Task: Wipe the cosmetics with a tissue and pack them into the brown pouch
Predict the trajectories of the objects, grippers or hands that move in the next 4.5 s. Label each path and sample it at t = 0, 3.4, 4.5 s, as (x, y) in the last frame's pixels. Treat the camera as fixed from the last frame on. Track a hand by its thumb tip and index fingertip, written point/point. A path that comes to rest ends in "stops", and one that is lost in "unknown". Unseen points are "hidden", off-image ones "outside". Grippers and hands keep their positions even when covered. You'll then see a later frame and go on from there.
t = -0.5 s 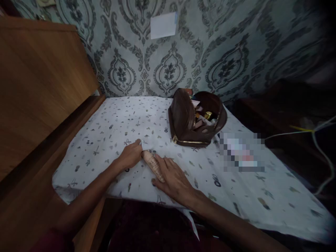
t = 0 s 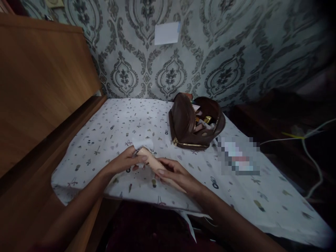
beige cosmetic tube: (159, 168) hidden (207, 110)
crumpled white tissue: (143, 146) (166, 160) (166, 163)
left hand: (148, 158)/(149, 157) (166, 152)/(165, 162) (167, 155)/(165, 164)

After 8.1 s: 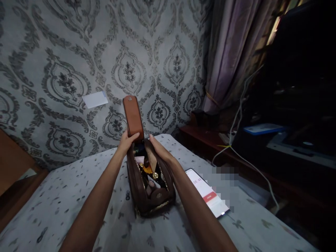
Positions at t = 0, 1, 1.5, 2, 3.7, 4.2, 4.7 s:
left hand: (139, 134)/(138, 129) (157, 196)/(154, 168) (158, 194)/(157, 171) (132, 144)/(133, 141) (132, 136)/(130, 135) (133, 136)/(133, 136) (144, 136)/(142, 137)

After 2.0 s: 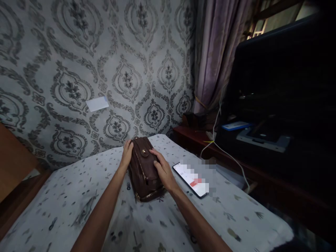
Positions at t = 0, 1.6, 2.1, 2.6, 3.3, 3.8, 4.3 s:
left hand: (132, 141)/(133, 139) (131, 136)/(129, 135) (133, 135)/(132, 136) (142, 135)/(140, 136) (141, 130)/(139, 133) (140, 133)/(140, 134) (139, 135)/(139, 135)
right hand: (154, 161)/(149, 151) (148, 162)/(147, 151) (149, 163)/(147, 152) (147, 164)/(147, 153) (145, 164)/(145, 152) (144, 156)/(143, 147) (151, 155)/(142, 147)

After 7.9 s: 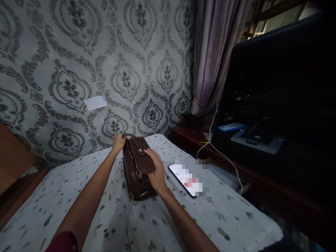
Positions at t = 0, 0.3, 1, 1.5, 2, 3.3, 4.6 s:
left hand: (127, 136)/(126, 138) (128, 136)/(130, 138) (140, 138)/(138, 140) (140, 135)/(137, 137) (140, 136)/(138, 138) (130, 141)/(129, 145) unknown

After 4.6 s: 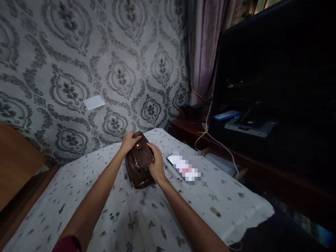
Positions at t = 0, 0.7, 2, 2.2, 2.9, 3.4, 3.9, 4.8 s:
right hand: (147, 156)/(146, 144) (145, 160)/(142, 149) (144, 147)/(144, 148) (144, 149)/(145, 149) (139, 146)/(140, 146) (140, 149)/(137, 143) (138, 149)/(138, 147) (139, 150)/(140, 142)

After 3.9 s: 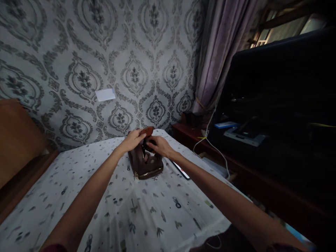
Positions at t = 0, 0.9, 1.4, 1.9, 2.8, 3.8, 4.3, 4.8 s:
left hand: (147, 134)/(149, 135) (150, 141)/(155, 139) (150, 141)/(154, 137) (147, 149)/(155, 144) (147, 149)/(154, 141) (137, 134)/(135, 139) (152, 133)/(149, 136) unknown
right hand: (147, 143)/(146, 141) (147, 144)/(148, 138) (145, 148)/(150, 138) (154, 149)/(157, 140) (155, 152)/(155, 144) stops

